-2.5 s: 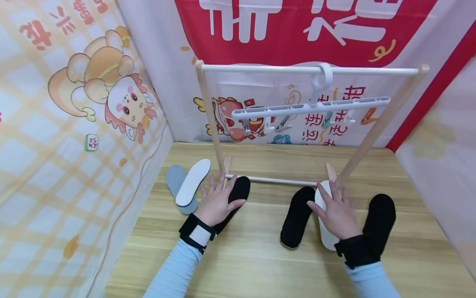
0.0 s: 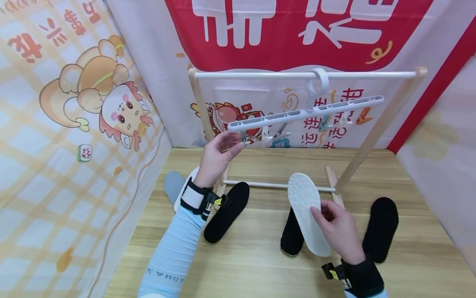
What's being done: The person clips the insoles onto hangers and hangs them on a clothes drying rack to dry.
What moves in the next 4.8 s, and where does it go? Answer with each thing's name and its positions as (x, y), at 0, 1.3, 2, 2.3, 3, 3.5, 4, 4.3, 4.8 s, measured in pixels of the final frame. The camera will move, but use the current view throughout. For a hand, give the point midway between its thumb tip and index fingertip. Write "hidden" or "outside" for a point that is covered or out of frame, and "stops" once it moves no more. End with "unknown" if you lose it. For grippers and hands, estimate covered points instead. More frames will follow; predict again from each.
white textured insole: (308, 214) (276, 194) (266, 194) (266, 193) (263, 189) (260, 185) (259, 178) (252, 175) (250, 171)
left hand: (236, 138) (249, 138) (246, 137) (245, 136) (248, 139) (255, 149) (259, 150) (254, 149) (234, 155)
right hand: (308, 206) (275, 187) (266, 188) (266, 187) (263, 183) (261, 180) (263, 175) (268, 178) (295, 194)

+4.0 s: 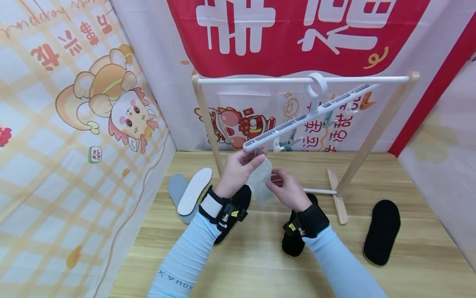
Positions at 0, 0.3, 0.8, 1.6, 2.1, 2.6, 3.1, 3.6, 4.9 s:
white textured insole: (260, 179) (253, 175) (251, 171) stops
black insole: (235, 212) (235, 212) (235, 212) (235, 212) (236, 208) (234, 217) (219, 224) (223, 212) (253, 190)
left hand: (260, 152) (255, 150) (236, 156) (220, 202) (234, 197) (231, 198) (208, 206) (210, 203) (244, 175)
right hand: (264, 176) (269, 179) (296, 195) (317, 223) (315, 235) (316, 229) (316, 205) (300, 175) (255, 131)

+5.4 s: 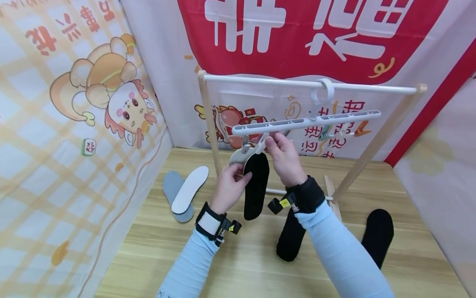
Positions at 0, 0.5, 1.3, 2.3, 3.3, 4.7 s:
black insole: (255, 185) (258, 185) (257, 185) (255, 180) (273, 167) (273, 167)
left hand: (247, 172) (249, 171) (248, 171) (248, 165) (236, 175) (182, 186)
right hand: (259, 135) (262, 132) (262, 132) (257, 140) (306, 189) (318, 233)

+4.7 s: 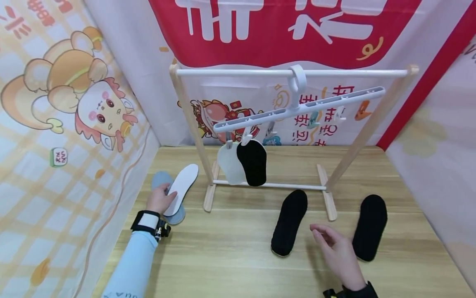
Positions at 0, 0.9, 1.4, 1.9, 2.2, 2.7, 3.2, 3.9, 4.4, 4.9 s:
white smooth insole: (180, 190) (180, 190) (169, 184) (167, 190) (196, 201) (228, 208) (244, 202) (247, 193) stops
white clip hanger: (299, 109) (299, 109) (299, 109) (299, 109) (291, 112) (290, 116) (286, 119) (286, 119) (282, 121) (282, 121)
left hand: (170, 187) (171, 190) (162, 187) (168, 193) (195, 203) (223, 206) (238, 202) (240, 192) stops
right hand: (309, 227) (308, 203) (295, 155) (274, 138) (266, 134) (264, 135) (257, 136) (254, 133) stops

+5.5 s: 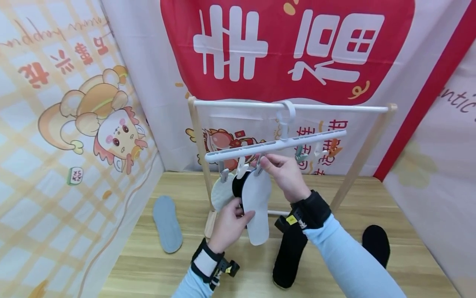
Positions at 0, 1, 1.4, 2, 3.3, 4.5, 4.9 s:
white smooth insole: (257, 206) (272, 184) stops
black insole: (290, 253) (290, 253) (290, 253) (290, 253) (295, 245) (307, 242) (314, 226)
white clip hanger: (280, 144) (281, 142) (288, 139) (288, 139) (288, 139) (294, 140) (295, 140)
left hand: (249, 206) (247, 205) (240, 211) (217, 226) (238, 223) (301, 151) (305, 153)
right hand: (254, 158) (263, 159) (293, 166) (332, 220) (299, 232) (311, 232) (316, 220)

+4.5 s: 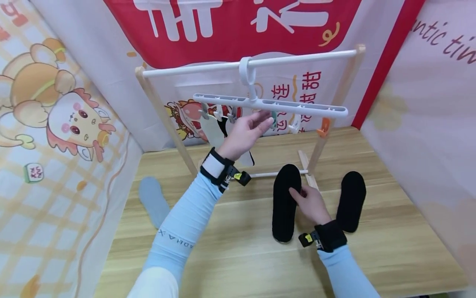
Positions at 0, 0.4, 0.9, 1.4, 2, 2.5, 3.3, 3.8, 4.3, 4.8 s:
black insole: (286, 203) (289, 187) (288, 175) (286, 169) (281, 163) (277, 152) stops
white clip hanger: (264, 104) (265, 104) (269, 107) (278, 108) (272, 107) stops
left hand: (268, 115) (273, 116) (277, 117) (282, 117) (282, 118) (274, 118) (193, 180) (140, 209) (161, 198) (160, 198)
right hand: (289, 193) (291, 181) (289, 168) (287, 161) (283, 158) (284, 164) (313, 194) (316, 216) (314, 219) (309, 218)

